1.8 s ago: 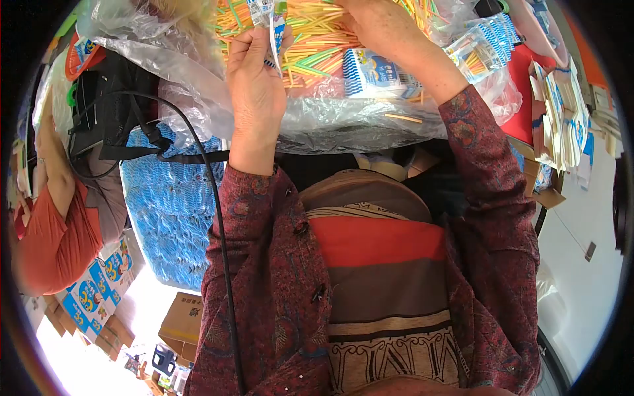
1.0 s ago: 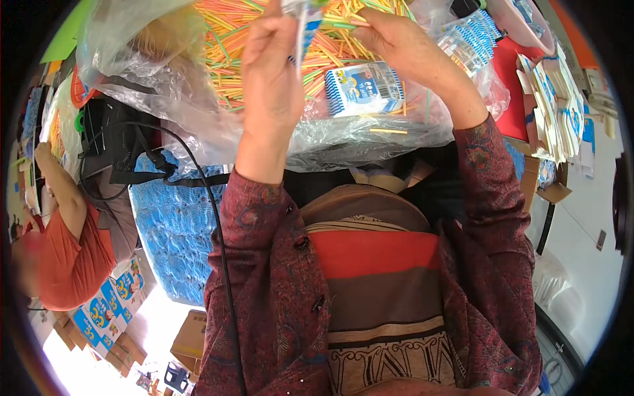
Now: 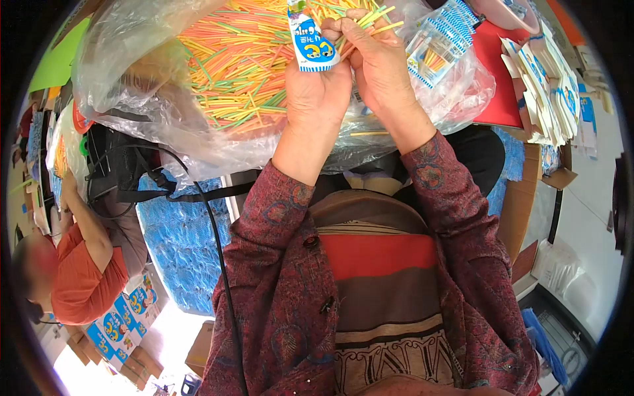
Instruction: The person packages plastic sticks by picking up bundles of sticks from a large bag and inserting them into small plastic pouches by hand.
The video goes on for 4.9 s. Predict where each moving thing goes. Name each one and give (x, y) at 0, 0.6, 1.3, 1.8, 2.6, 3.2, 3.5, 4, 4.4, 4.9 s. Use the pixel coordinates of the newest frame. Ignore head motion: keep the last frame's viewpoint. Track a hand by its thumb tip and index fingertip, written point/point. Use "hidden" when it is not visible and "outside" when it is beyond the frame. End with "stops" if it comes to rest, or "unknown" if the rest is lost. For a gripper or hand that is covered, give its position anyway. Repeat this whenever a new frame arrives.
small blue and white plastic pouch: (311, 38) (331, 34) (365, 76) (368, 78) (370, 86) (371, 72) (374, 73) (425, 55) stops
bundle of colored plastic sticks: (367, 27) (406, 33) (444, 46) (432, 51) (379, 79) (371, 78) (375, 83) hidden hidden hidden
small blue and white plastic pouch: (351, 93) (351, 93) (351, 93) (351, 93) (351, 93) (351, 93) (351, 93) (351, 93) (351, 93) (359, 79)
left hand: (305, 34)/(323, 23) (311, 36)/(319, 31) (357, 72)/(348, 66) (359, 72)/(351, 66) (362, 72)/(357, 68) (358, 58)/(352, 52) (368, 71)/(365, 60) (350, 90)/(339, 77) (346, 83)/(338, 79) (349, 74)/(341, 71)
right hand: (349, 20)/(341, 15) (415, 19)/(394, 11) (464, 32)/(436, 18) (438, 42)/(404, 29) (394, 30)/(364, 28) (383, 50)/(379, 16) (382, 65)/(380, 31) (427, 51)/(440, 40) (440, 44)/(459, 32) (373, 62)/(375, 51)

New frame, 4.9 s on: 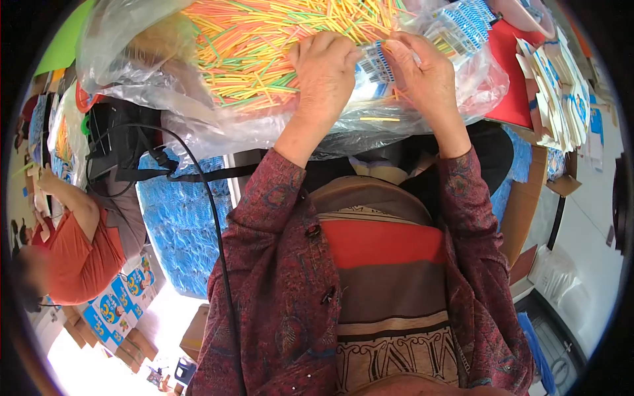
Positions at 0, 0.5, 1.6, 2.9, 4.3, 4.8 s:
small blue and white plastic pouch: (371, 65) (359, 56) (215, 77) (249, 43) (324, 63) (334, 64)
bundle of colored plastic sticks: hidden hidden hidden (287, 19) (386, 10) (377, 23)
left hand: (362, 57)/(354, 54) (354, 57)/(349, 48) (195, 84)/(206, 77) (228, 32)/(239, 27) (311, 56)/(308, 51) (323, 58)/(317, 51)
right hand: (388, 47)/(391, 36) (384, 50)/(381, 44) (272, 50)/(271, 43) (276, 30)/(280, 42) outside outside/(357, 0)

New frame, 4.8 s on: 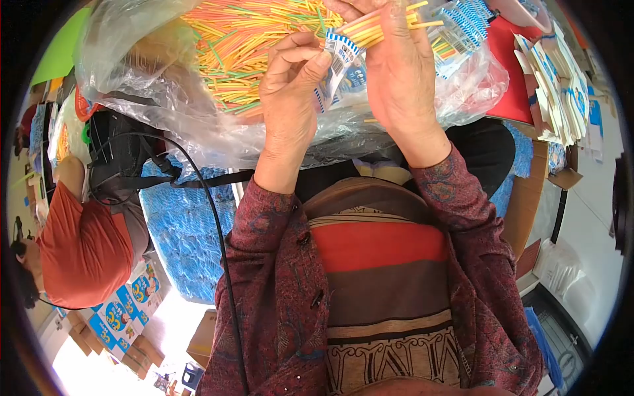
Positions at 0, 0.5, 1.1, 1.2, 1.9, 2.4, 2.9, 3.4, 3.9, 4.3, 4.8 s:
small blue and white plastic pouch: (337, 67) (324, 69) (237, 60) (237, 60) (274, 65) (301, 64) (303, 64) (312, 68) (315, 69) (303, 55) (308, 44)
bundle of colored plastic sticks: (381, 26) (338, 39) hidden hidden hidden hidden hidden hidden hidden hidden hidden
a few thin plastic sticks: hidden hidden hidden hidden (312, 18) (309, 25) (311, 27) (322, 25) (323, 25) hidden hidden
left hand: (326, 61)/(321, 54) (319, 58)/(313, 54) (213, 63)/(215, 61) (215, 64)/(217, 62) (254, 62)/(250, 60) (286, 60)/(279, 56) (289, 61)/(281, 58) (299, 63)/(291, 62) (302, 62)/(293, 59) (290, 48)/(283, 45) (298, 39)/(289, 37)
right hand: (403, 1)/(361, 3) (337, 9)/(311, 8) (271, 50)/(282, 43) (284, 55)/(294, 49) outside/(307, 9) (313, 15)/(300, 20) (323, 13)/(307, 18) (318, 27)/(306, 30) outside (303, 11)/(288, 16) (314, 3)/(298, 10)

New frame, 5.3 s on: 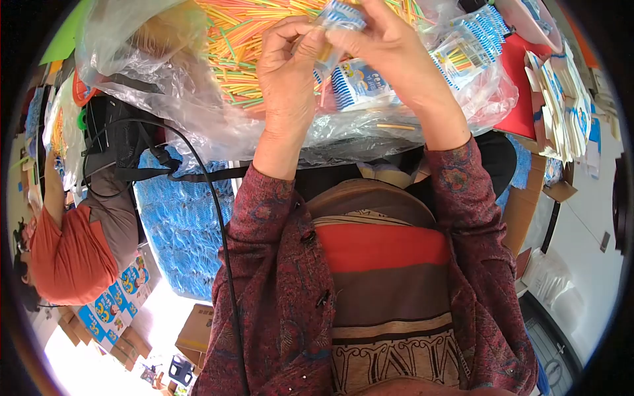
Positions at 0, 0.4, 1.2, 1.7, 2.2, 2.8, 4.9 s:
small blue and white plastic pouch: (335, 38) (344, 27) (457, 62) (462, 66) stops
left hand: (321, 36)/(312, 28) (346, 39)/(340, 32) (316, 32)/(320, 10) (76, 295)/(32, 154) unknown
right hand: (335, 21)/outside (357, 35)/(350, 7) (464, 64)/(472, 59) unknown

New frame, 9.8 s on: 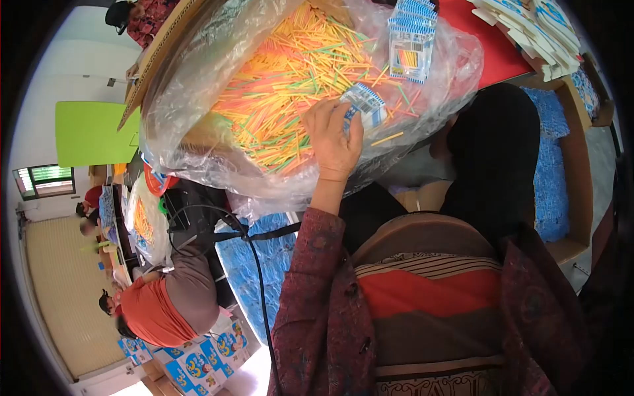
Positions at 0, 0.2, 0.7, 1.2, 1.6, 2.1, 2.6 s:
left hand: (357, 117)/(350, 106) (356, 117)/(349, 105) (347, 119)/(341, 108) (352, 108)/(343, 102) (347, 104)/(343, 105) stops

